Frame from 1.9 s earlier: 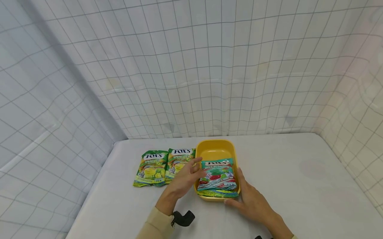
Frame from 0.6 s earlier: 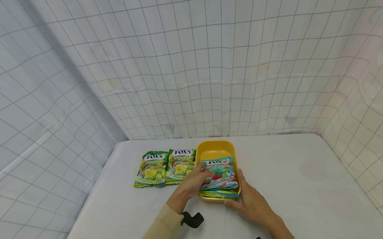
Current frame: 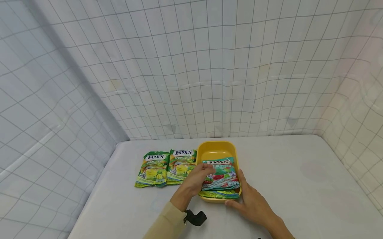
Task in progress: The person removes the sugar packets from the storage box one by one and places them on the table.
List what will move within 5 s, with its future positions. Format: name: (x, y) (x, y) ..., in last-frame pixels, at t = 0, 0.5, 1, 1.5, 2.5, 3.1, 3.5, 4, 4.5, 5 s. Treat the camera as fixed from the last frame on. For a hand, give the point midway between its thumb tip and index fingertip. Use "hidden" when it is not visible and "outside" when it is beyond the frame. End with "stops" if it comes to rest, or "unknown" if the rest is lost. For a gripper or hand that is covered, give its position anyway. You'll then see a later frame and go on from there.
teal Fox's candy packet: (220, 175) (220, 174) (220, 174) (219, 173) (218, 171) (209, 173) (201, 174) (191, 175) (180, 178) (174, 184)
left hand: (208, 168) (208, 166) (210, 165) (212, 166) (207, 168) (198, 171) (190, 172) (180, 175) (168, 177) (162, 184)

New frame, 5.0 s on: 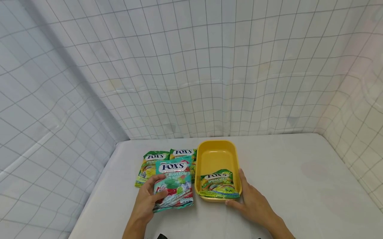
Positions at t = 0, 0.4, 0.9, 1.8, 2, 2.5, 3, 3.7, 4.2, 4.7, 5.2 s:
teal Fox's candy packet: (174, 184) (174, 189) (178, 194) (180, 196) stops
left hand: (162, 183) (162, 187) (167, 192) (169, 196) (168, 195) (161, 194) (162, 184) (168, 175) (175, 174) (188, 174) (194, 172)

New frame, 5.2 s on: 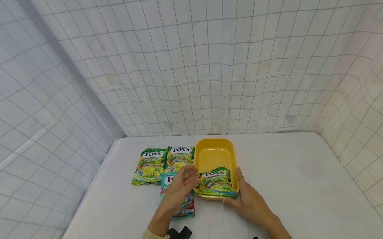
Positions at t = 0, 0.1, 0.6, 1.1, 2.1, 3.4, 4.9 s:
green Fox's candy packet: (215, 182) (215, 182) (215, 182) (215, 182) (218, 180) (219, 177) (219, 175)
left hand: (191, 171) (191, 170) (197, 171) (200, 167) (204, 165) (204, 165) (208, 161)

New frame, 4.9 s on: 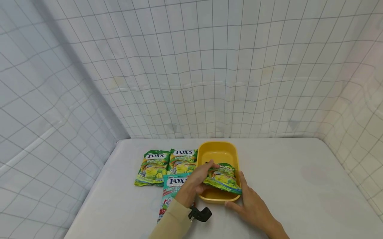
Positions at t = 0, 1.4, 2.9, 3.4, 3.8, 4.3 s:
green Fox's candy packet: (221, 178) (218, 176) (191, 184) (181, 185) (173, 187) (153, 190)
left hand: (211, 164) (210, 173) (183, 177) (174, 178) (165, 178) (145, 182)

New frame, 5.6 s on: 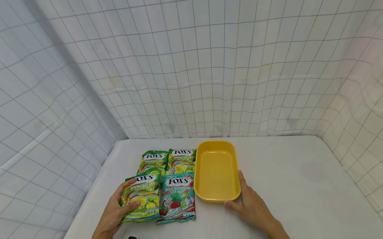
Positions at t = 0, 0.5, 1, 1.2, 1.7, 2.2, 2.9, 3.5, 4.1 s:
left hand: (133, 188) (132, 191) (135, 191) (138, 190) (140, 189) (137, 188) (133, 182) (142, 178) (157, 173)

